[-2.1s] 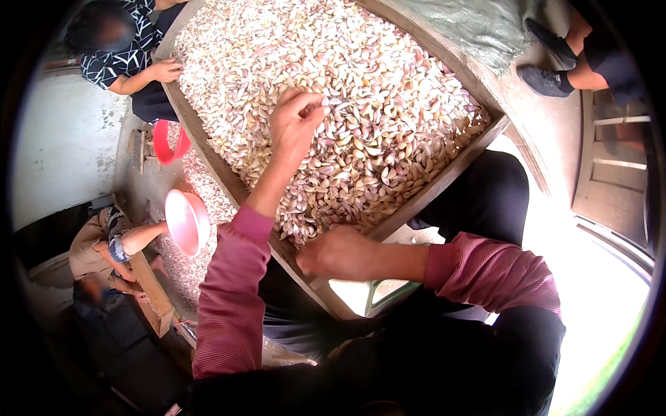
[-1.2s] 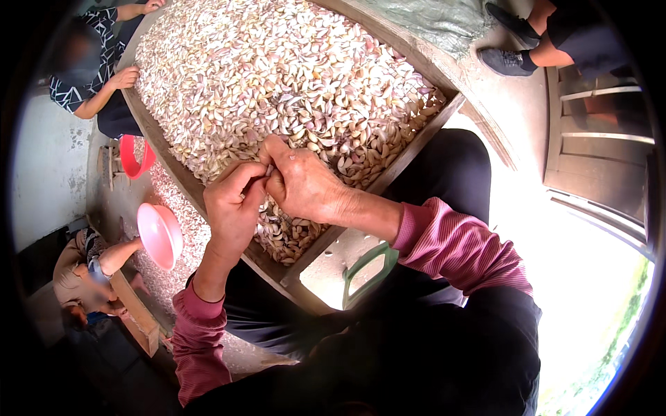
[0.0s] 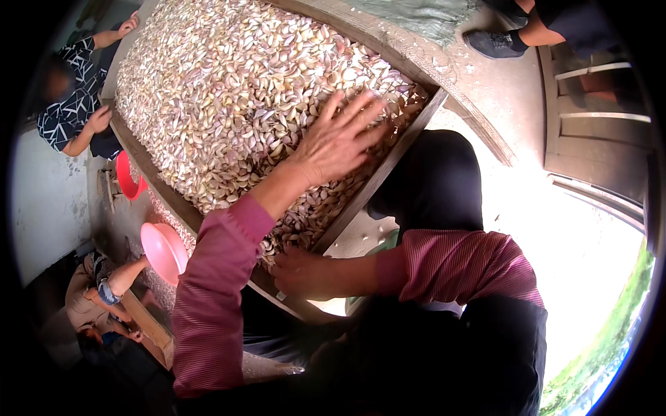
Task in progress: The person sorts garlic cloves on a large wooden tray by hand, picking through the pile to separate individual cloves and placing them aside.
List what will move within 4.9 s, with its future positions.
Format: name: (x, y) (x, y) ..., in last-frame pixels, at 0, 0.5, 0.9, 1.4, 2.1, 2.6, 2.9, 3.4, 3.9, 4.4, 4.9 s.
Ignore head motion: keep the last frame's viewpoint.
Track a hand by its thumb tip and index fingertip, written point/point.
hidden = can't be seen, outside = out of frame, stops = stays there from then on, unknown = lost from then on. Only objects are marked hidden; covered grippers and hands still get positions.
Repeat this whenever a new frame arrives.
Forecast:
left hand: (365, 154)/(380, 119) (319, 114)/(329, 89) (280, 123)/(282, 102) (299, 114)/(314, 90) (290, 202)/(307, 172) (205, 189)/(187, 168) (209, 199)/(198, 184) (188, 197)/(181, 182) (191, 196)/(190, 180) (160, 196)/(161, 183) (131, 213)/(133, 196)
right hand: (293, 283)/(292, 282) (300, 282)/(302, 278) (299, 284)/(302, 282) (303, 280)/(305, 275) (309, 278)/(303, 270) (264, 262)/(256, 256) (286, 200)/(273, 207) (289, 268)/(289, 264) (268, 191)/(267, 186) (264, 149)/(261, 148) (623, 206)/(628, 185)

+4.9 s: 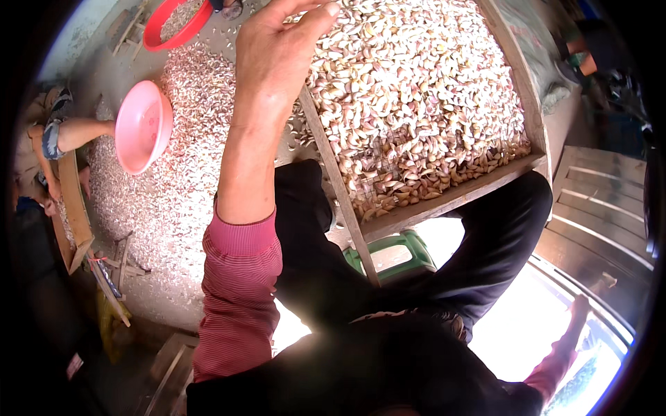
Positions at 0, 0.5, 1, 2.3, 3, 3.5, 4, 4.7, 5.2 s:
left hand: (335, 7)/outside (328, 17)/(325, 15) (358, 25)/(356, 21) (357, 33)/(356, 33) (329, 15)/(333, 18) (348, 34)/(351, 35) (357, 41)/(361, 41) (433, 115)/(435, 106) (442, 111)/(441, 116)
right hand: (579, 279)/(586, 269) (336, 131)/(316, 110) (341, 84)/(329, 61) (401, 192)/(384, 169) (329, 154)/(321, 133) (374, 142)/(365, 121) (419, 130)/(420, 120) (469, 113)/(453, 110) (466, 118)/(450, 107)

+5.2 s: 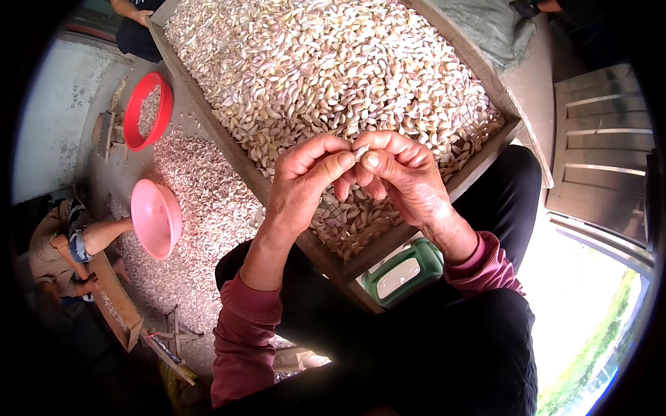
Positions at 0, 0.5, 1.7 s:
left hand: (350, 155)/(355, 157) (342, 156)/(346, 162) (214, 138)/(228, 129)
right hand: (374, 151)/(354, 148) (366, 161)/(351, 150) (462, 166)/(456, 154)

